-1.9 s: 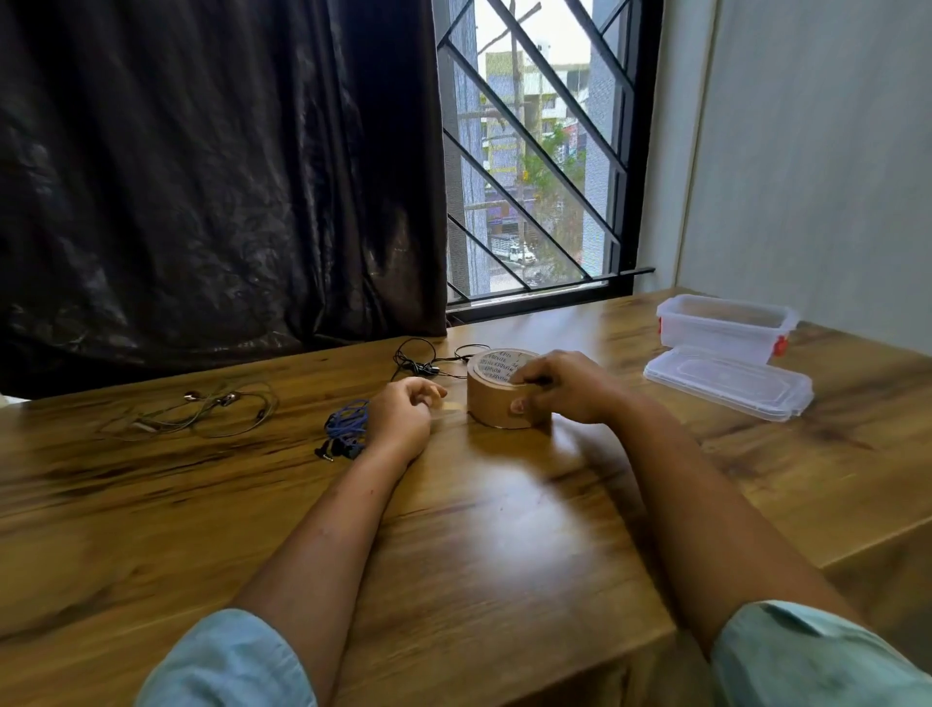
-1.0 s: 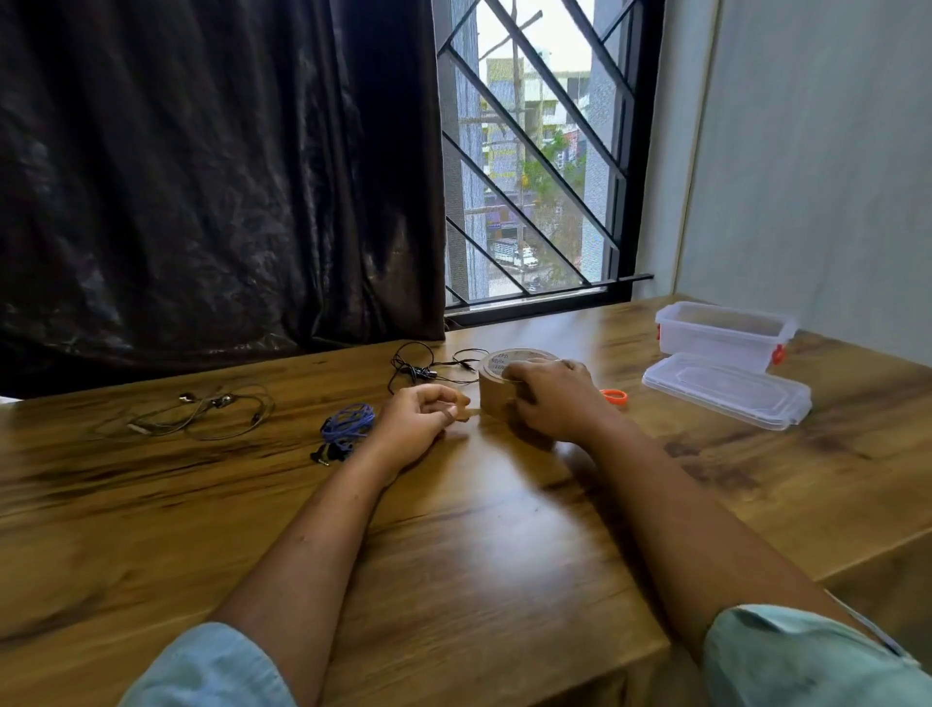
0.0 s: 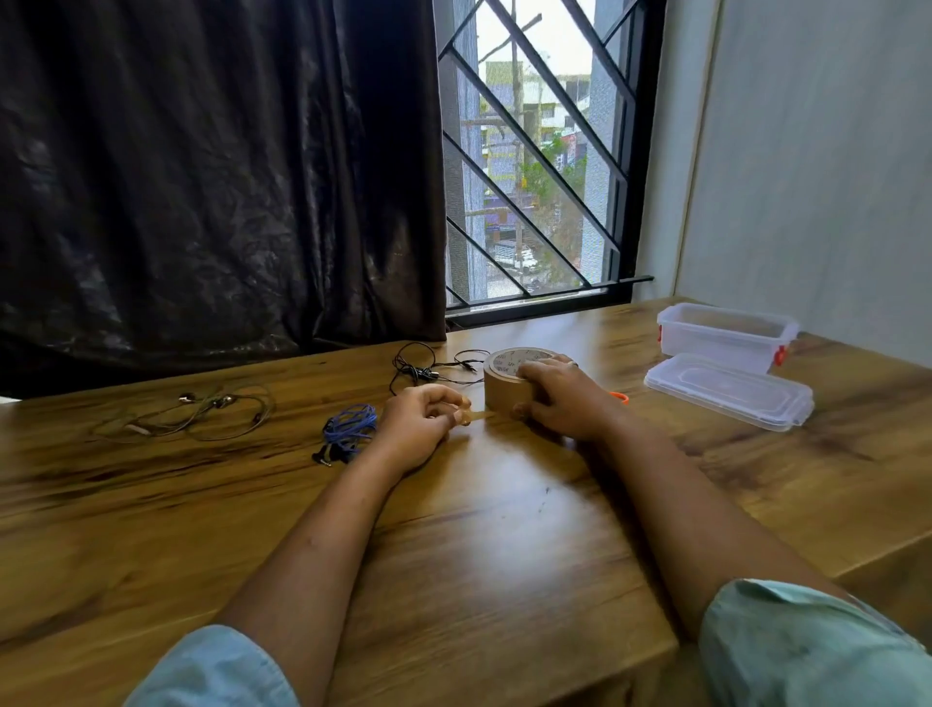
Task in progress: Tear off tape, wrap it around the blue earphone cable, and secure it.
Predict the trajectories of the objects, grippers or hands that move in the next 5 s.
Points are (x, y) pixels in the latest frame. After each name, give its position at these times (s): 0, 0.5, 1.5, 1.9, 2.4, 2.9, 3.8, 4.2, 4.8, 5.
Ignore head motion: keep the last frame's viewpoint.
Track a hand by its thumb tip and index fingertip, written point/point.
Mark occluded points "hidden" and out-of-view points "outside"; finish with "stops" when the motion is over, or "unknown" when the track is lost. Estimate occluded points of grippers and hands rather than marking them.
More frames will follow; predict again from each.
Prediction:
brown tape roll: (518, 379) (524, 373) (536, 364) (525, 367) (541, 371) stops
small piece of brown tape: (472, 415) (470, 408) (521, 416) (491, 396) (400, 381) (379, 389) (376, 394) (375, 397) (381, 388) (370, 387)
left hand: (461, 414)/(471, 401) (460, 406)/(464, 399) (494, 418)/(516, 407) (478, 400)/(488, 393) (384, 394)/(406, 378) (362, 391)/(370, 383) (361, 385)/(368, 380) (361, 389)/(371, 389) (355, 409)/(339, 406) (350, 416)/(344, 404)
right hand: (515, 408)/(515, 380) (518, 401)/(521, 380) (519, 388)/(527, 365) (521, 370)/(524, 344) (403, 367)/(391, 379) (400, 378)/(389, 373) (383, 396)/(379, 388) (384, 401)/(374, 394) (381, 389)/(366, 382) (381, 375)/(360, 376)

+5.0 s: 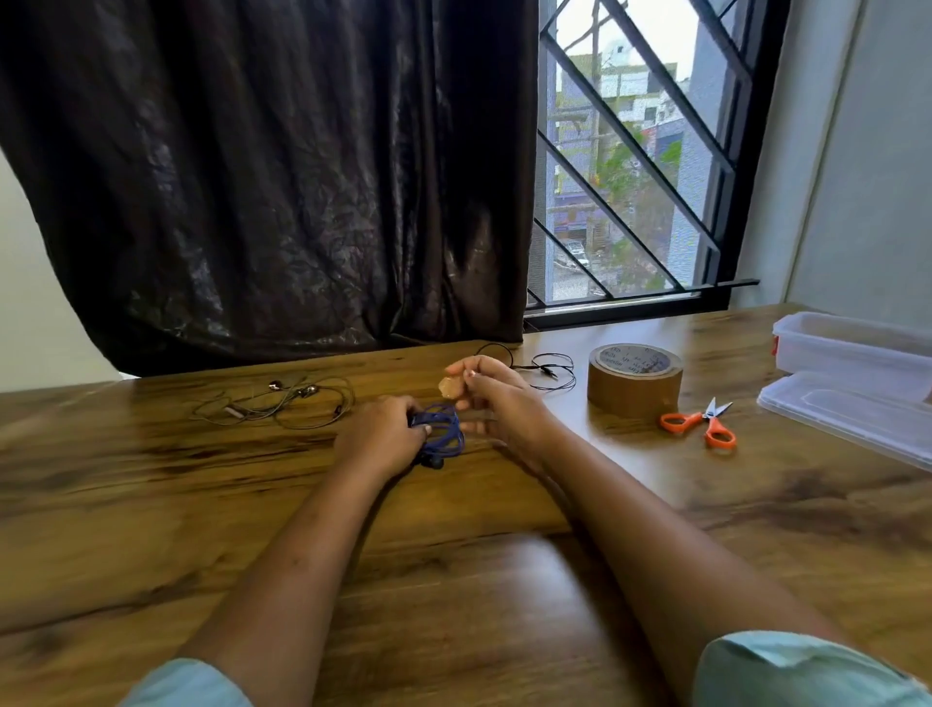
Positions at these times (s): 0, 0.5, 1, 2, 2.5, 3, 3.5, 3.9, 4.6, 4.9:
small piece of brown tape: (451, 388) (448, 410) (455, 402) (448, 385) (453, 390) (462, 397) (455, 392) (447, 391) (452, 381) (453, 383)
left hand: (428, 416)/(421, 402) (446, 422)/(442, 403) (444, 404)/(459, 399) (450, 378)/(447, 362) (452, 377)/(450, 357) (456, 385)/(456, 384) (457, 380)/(455, 385) (446, 370)/(446, 393) (430, 375)/(450, 388) (442, 375)/(456, 398)
right hand: (463, 376)/(442, 376) (449, 417)/(449, 389) (458, 407)/(468, 384) (452, 396)/(454, 393) (453, 397)/(445, 379) (457, 401)/(458, 396) (446, 399)/(458, 395) (444, 405)/(452, 375) (449, 396)/(455, 365) (448, 401)/(465, 392)

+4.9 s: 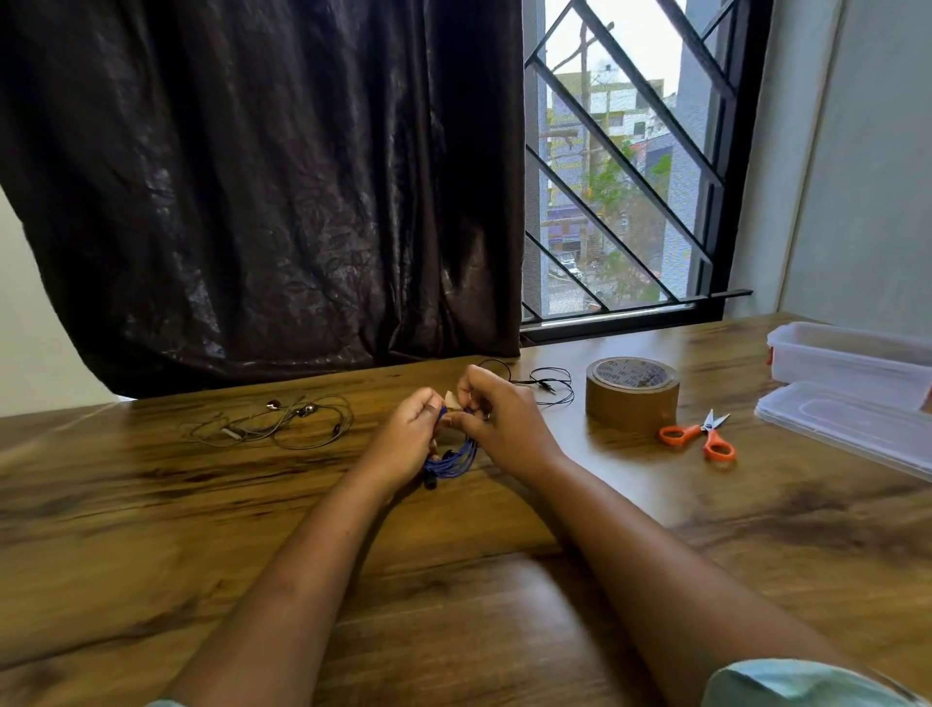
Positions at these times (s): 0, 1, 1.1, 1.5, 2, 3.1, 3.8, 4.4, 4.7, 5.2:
small piece of brown tape: (451, 401) (449, 406) (450, 404) (451, 406) (437, 414) (441, 413) (444, 408) (446, 404) (453, 397) (457, 401)
left hand: (440, 393)/(455, 416) (447, 395)/(451, 422) (448, 395)/(450, 422) (454, 394)/(449, 406) (431, 394)/(443, 409) (434, 391)/(446, 416) (449, 403)/(451, 428) (443, 405)/(458, 414) (437, 411)/(455, 400) (429, 414)/(431, 405)
right hand: (447, 419)/(463, 410) (441, 417)/(445, 398) (443, 417)/(443, 401) (450, 410)/(447, 413) (433, 441)/(443, 408) (446, 413)/(440, 404) (450, 409)/(455, 410) (450, 412)/(449, 407) (460, 406)/(464, 398) (470, 407)/(475, 392)

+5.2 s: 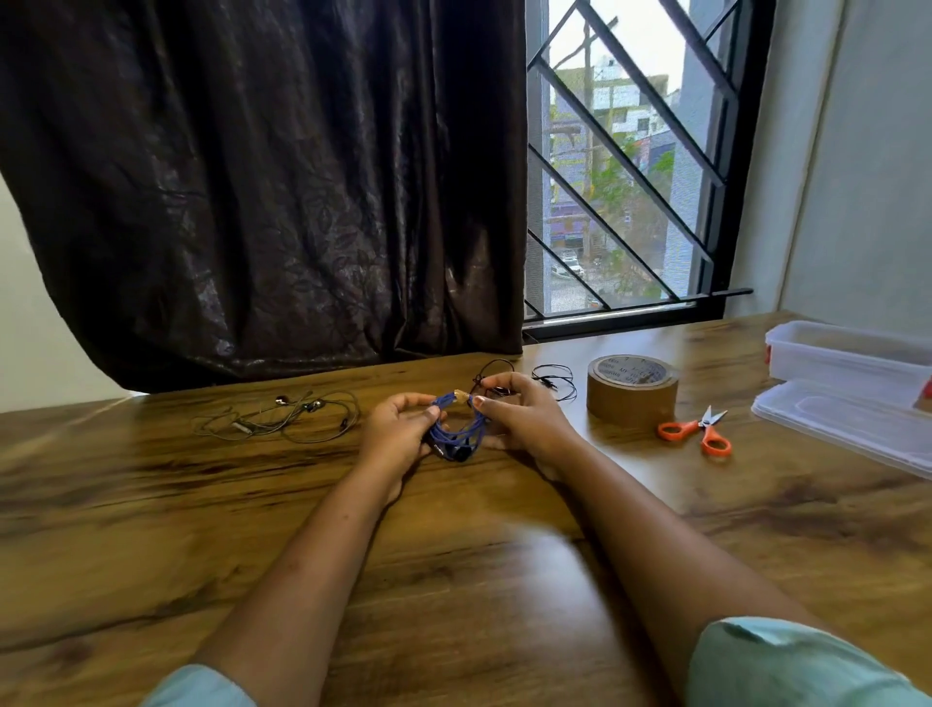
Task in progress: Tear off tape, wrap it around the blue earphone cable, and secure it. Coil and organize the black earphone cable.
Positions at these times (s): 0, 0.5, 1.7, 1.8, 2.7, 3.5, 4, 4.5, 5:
small piece of brown tape: (462, 396) (511, 424) hidden hidden hidden hidden hidden hidden hidden
coiled blue earphones: (456, 431) (505, 458) (838, 504) stops
black earphones: (539, 379) (539, 379) (539, 379) (539, 379) (510, 386) (463, 409) (441, 408) (456, 413) (476, 420)
left hand: (435, 409)/(436, 400) (491, 445)/(484, 438) (762, 443)/(769, 462) (712, 436)/(710, 450) (406, 410)/(399, 428) (439, 394)/(440, 398) (420, 401)/(409, 380) (432, 407)/(427, 375) (445, 389)/(461, 385)
right hand: (474, 402)/(479, 388) (532, 440)/(536, 430) outside/(928, 451) (867, 438)/(860, 440) (496, 415)/(491, 399) (512, 368)/(501, 367) (519, 408)/(488, 362) (477, 384)/(458, 369) (482, 368)/(462, 359)

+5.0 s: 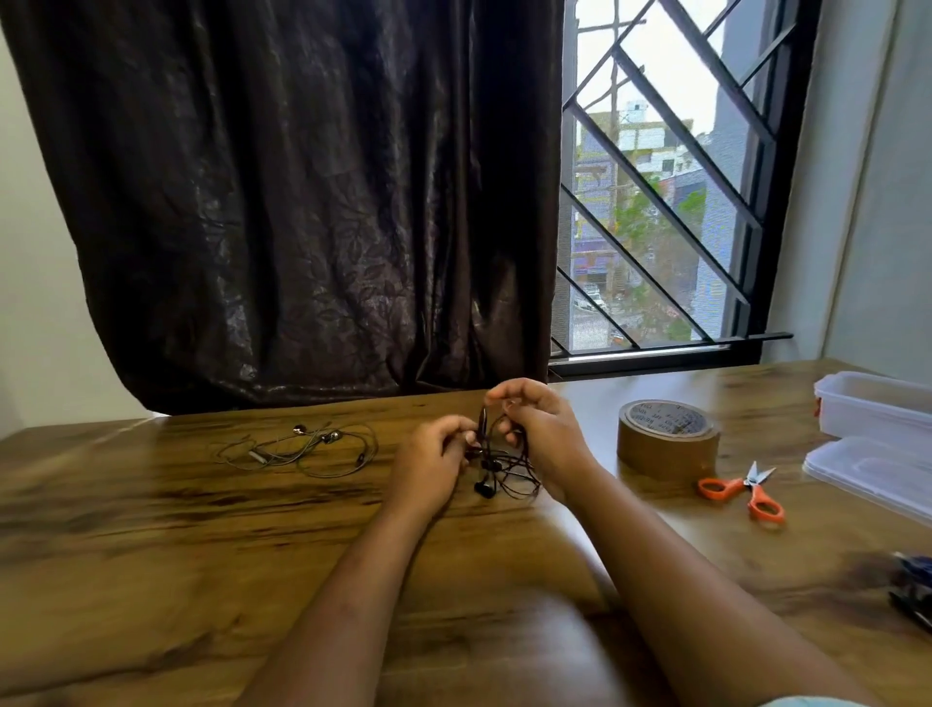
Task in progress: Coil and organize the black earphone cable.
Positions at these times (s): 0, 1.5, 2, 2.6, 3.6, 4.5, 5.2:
black earphones: (499, 465) (482, 448) (479, 458) (453, 454) (467, 467) (491, 485) (487, 495)
left hand: (468, 430)/(485, 427) (419, 398)/(428, 407) (434, 391)/(440, 409) (345, 418)/(364, 426) (433, 464)/(432, 432) (376, 413)/(394, 407) (445, 407)/(454, 373)
right hand: (508, 409)/(487, 399) (549, 384)/(528, 396) (469, 427)/(456, 440) (527, 380)/(528, 338) (520, 450)/(509, 381) (546, 397)/(535, 404) (478, 400)/(485, 421)

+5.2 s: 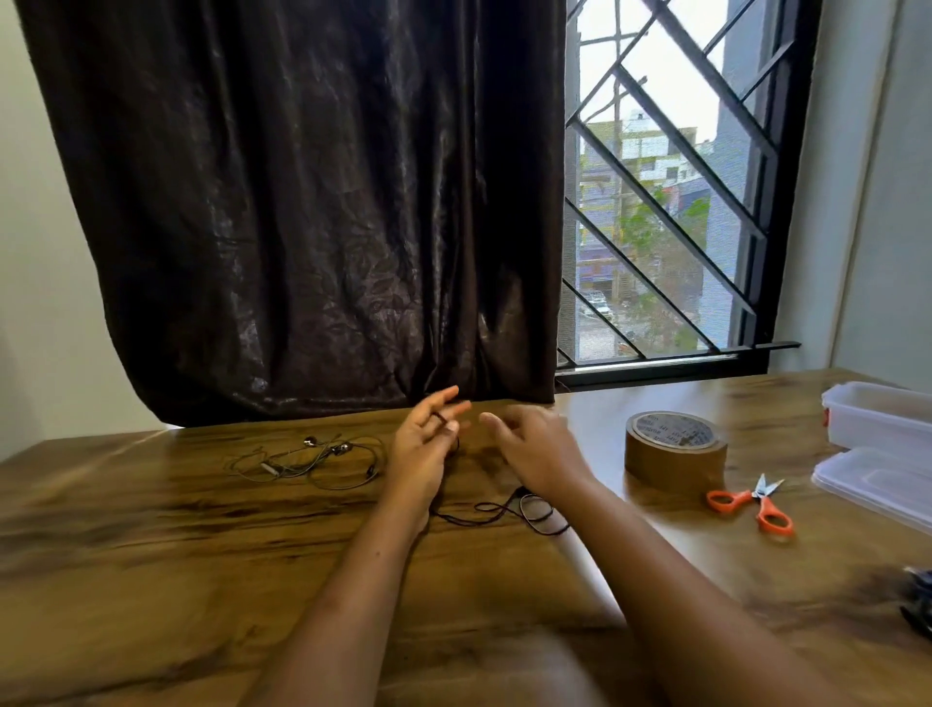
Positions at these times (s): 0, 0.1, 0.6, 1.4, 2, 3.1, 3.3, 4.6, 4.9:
black earphones: (495, 507) (489, 511) (509, 475) (540, 491) (494, 445) (507, 450) (516, 470) (453, 448) (377, 518)
left hand: (453, 419)/(461, 386) (460, 413)/(466, 379) (370, 427)/(366, 406) (487, 409)/(495, 439) (359, 415)/(380, 417) (372, 410)/(391, 413) (412, 413)/(408, 378) (374, 421)/(382, 397) (491, 404)/(503, 396)
right hand: (485, 412)/(492, 433) (456, 436)/(452, 444) (504, 423)/(510, 452) (499, 404)/(496, 424) (513, 422)/(525, 444) (521, 418)/(520, 435) (503, 421)/(512, 443) (497, 414)/(498, 432) (504, 407)/(498, 418)

